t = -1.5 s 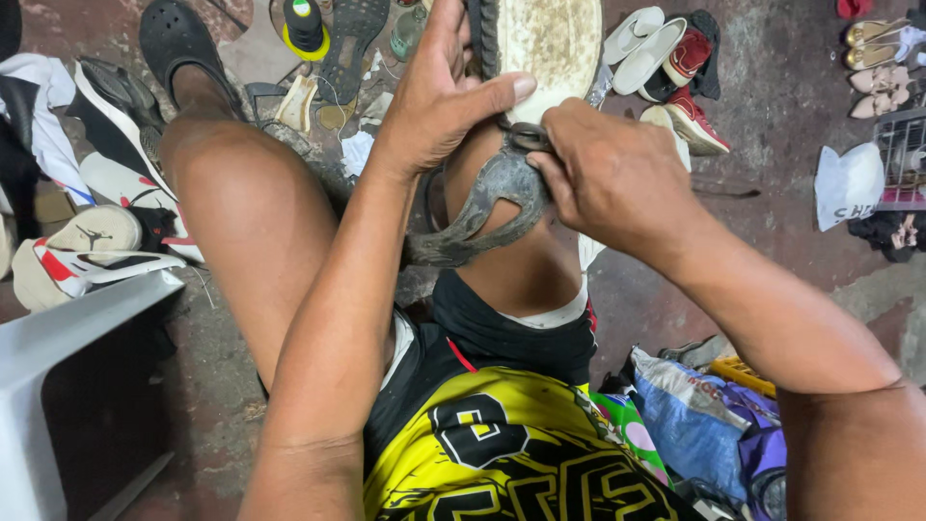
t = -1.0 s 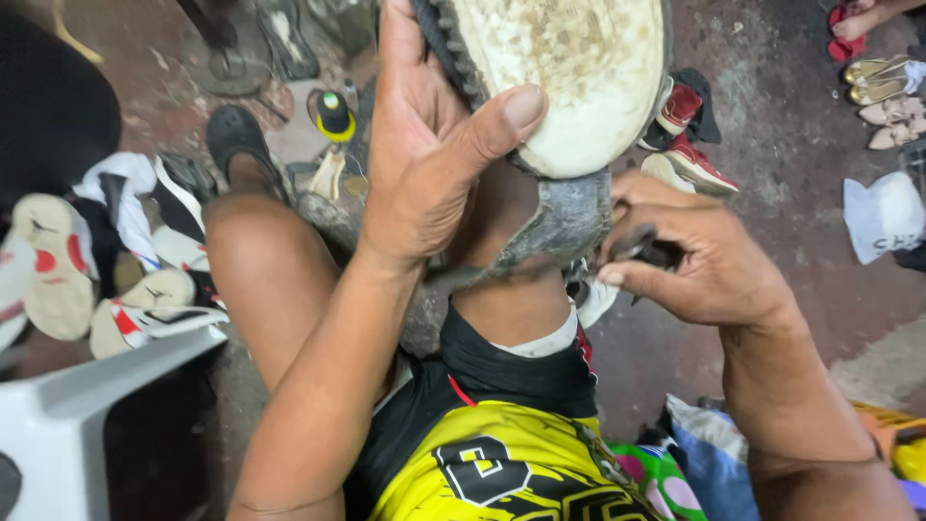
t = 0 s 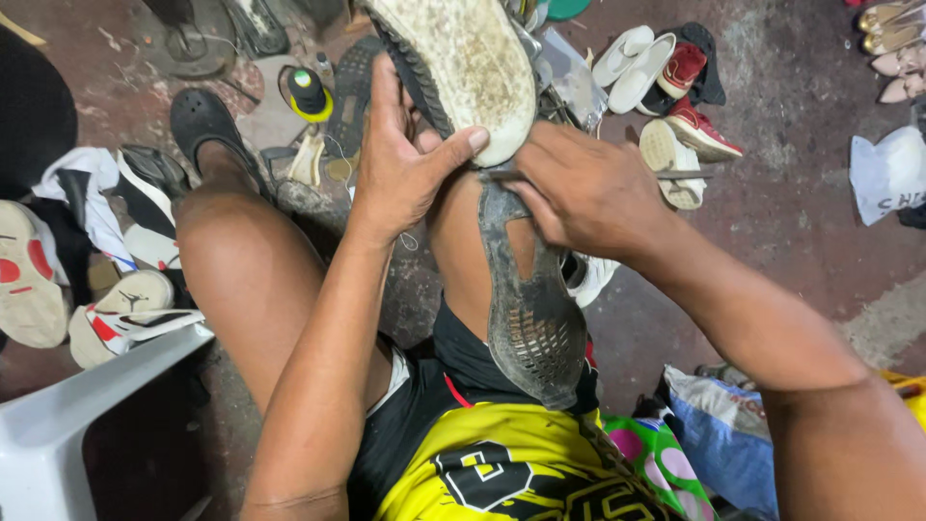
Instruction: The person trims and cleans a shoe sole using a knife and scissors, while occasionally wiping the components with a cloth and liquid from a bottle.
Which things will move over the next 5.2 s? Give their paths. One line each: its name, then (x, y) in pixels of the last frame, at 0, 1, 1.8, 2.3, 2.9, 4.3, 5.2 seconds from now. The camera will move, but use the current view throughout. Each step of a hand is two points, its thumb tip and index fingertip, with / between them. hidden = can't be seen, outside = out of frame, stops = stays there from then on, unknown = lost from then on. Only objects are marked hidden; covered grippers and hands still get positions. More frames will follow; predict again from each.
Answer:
grey sneaker with white midsole and peeled outsole: (460, 72) (462, 100) (465, 105) (457, 104) (460, 109) (458, 118) (458, 120)
dark metal scissors: (608, 175) (584, 176) (584, 210) (579, 210) (572, 208) (572, 205) (569, 218)
left hand: (483, 133)/(430, 57) (476, 145)/(410, 56) (474, 139)/(389, 48) (469, 140)/(381, 54) (468, 133)/(402, 56) (459, 138)/(393, 72) (457, 132)/(401, 80)
right hand: (522, 187)/(529, 165) (500, 188)/(511, 172) (502, 204)/(515, 188) (504, 220)/(514, 202) (491, 207)/(503, 191) (493, 209)/(498, 193) (486, 217)/(497, 203)

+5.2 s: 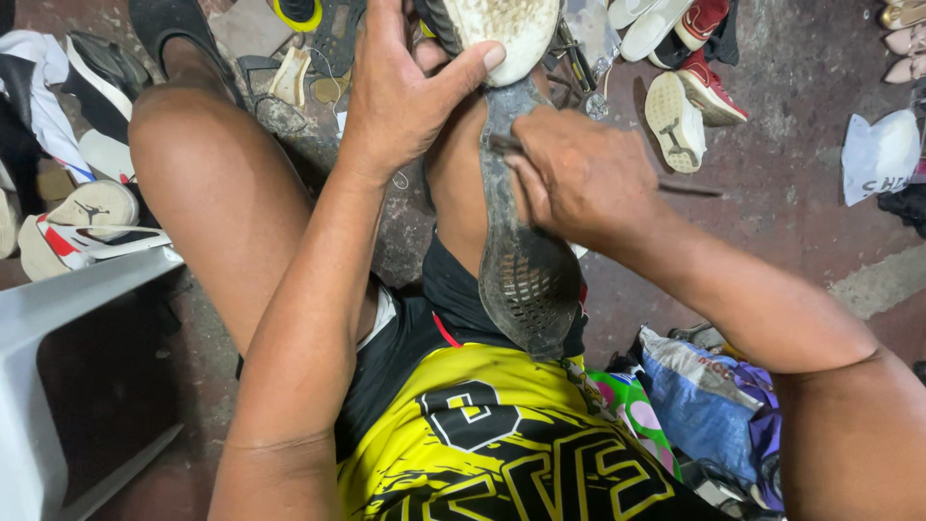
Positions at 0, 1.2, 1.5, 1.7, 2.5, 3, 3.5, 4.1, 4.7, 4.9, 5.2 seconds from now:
grey sneaker with white midsole and peeled outsole: (495, 36) (503, 43) (494, 32) (493, 13) (497, 28) (492, 22) (495, 17) (494, 26) (488, 34) (495, 27) (497, 31)
dark metal scissors: (608, 168) (604, 149) (620, 133) (617, 107) (608, 147) (589, 156) (604, 171) (610, 141) (612, 147) (607, 160) (614, 161)
right hand: (514, 157)/(529, 142) (513, 149)/(530, 130) (519, 128)/(537, 107) (524, 107)/(543, 84) (512, 154)/(526, 132) (513, 152)/(518, 134) (512, 164)/(519, 142) (516, 147)/(535, 131) (516, 149)/(533, 132) (513, 161)/(522, 142) (513, 159)/(523, 144)

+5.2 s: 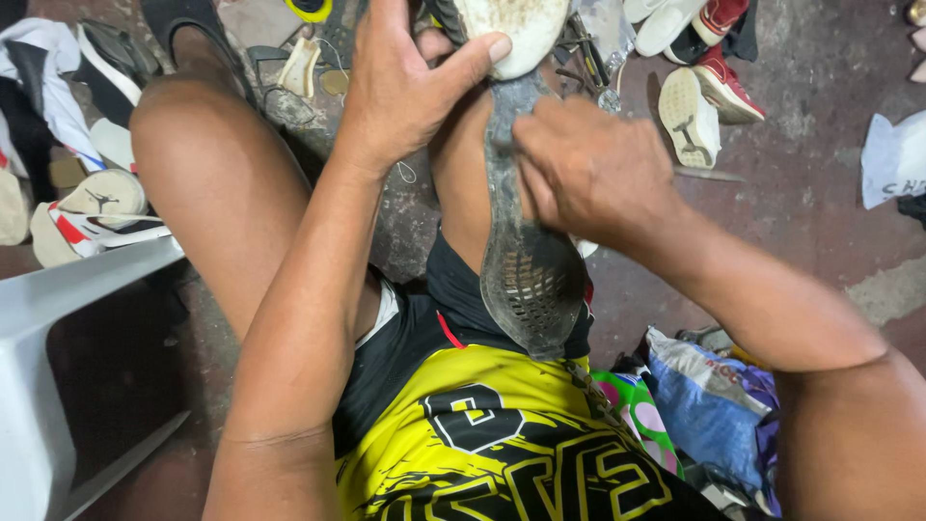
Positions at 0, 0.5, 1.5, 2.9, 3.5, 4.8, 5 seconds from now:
grey sneaker with white midsole and peeled outsole: (505, 33) (504, 32) (489, 41) (487, 53) (438, 6) (182, 8) (219, 33)
dark metal scissors: (622, 164) (616, 157) (622, 113) (595, 172) (623, 153) (623, 137) (565, 158)
left hand: (493, 46)/outside (496, 54)/outside (481, 63)/outside (474, 62)/(420, 8) (439, 69)/outside (230, 92)/(199, 59) (245, 113)/(224, 90)
right hand: (520, 161)/(530, 146) (519, 168)/(537, 142) (532, 122)/(549, 99) (503, 186)/(514, 169) (576, 176)/(559, 113) (589, 142)/(619, 159) (541, 168)/(564, 172)

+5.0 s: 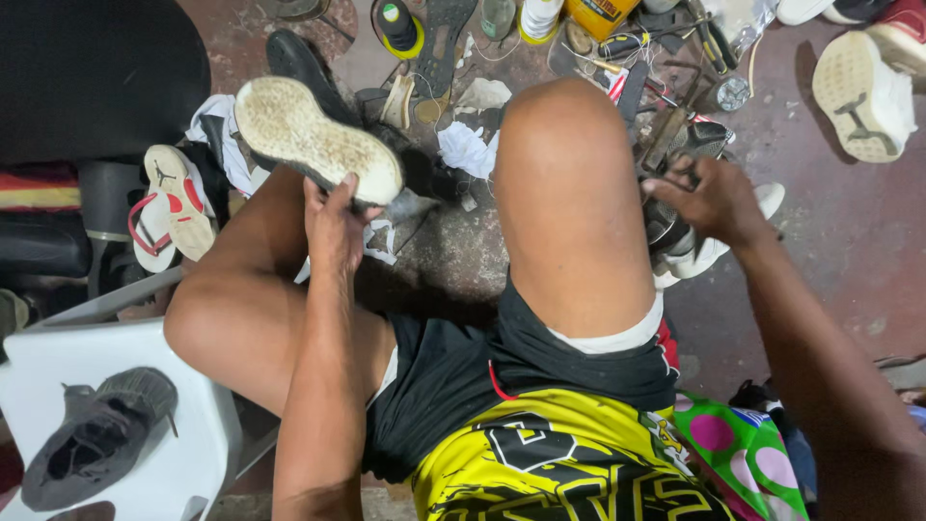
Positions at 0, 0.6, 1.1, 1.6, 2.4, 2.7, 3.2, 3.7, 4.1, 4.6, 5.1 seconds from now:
grey sneaker with white midsole and peeled outsole: (318, 140) (386, 144) (429, 119) (420, 93) (420, 93) (420, 93) (420, 93) (420, 93) (420, 93) (420, 93) (402, 107)
dark metal scissors: (683, 177) (598, 197) (600, 181) hidden hidden hidden hidden hidden hidden hidden hidden
crumpled white cloth: (466, 149) (466, 149) (466, 149) (478, 155) (531, 129) (552, 116) stops
thin white cloth strip: (520, 138) (520, 138) (520, 138) (520, 138) (520, 138) (520, 138) (520, 138) (520, 138) (516, 156) (507, 143) (477, 136)
left hand: (351, 178)/(335, 157) (415, 178)/(394, 172) (443, 168)/(400, 149) (460, 158)/(459, 145) (524, 138)/(521, 132) (489, 138)/(478, 119) (485, 140)/(478, 128) (478, 137)/(468, 130) (476, 137)/(460, 115) (449, 124)/(441, 117) (423, 146)/(379, 141)
right hand: (651, 190)/(681, 191) (590, 217)/(592, 201) (592, 180)/(602, 184) (585, 147)/(597, 133) (531, 136)/(528, 128) (566, 135)/(577, 109) (516, 124)/(517, 109) (533, 142)/(540, 123) (547, 168)/(551, 167) (551, 141)/(557, 132) (471, 148)/(468, 142)

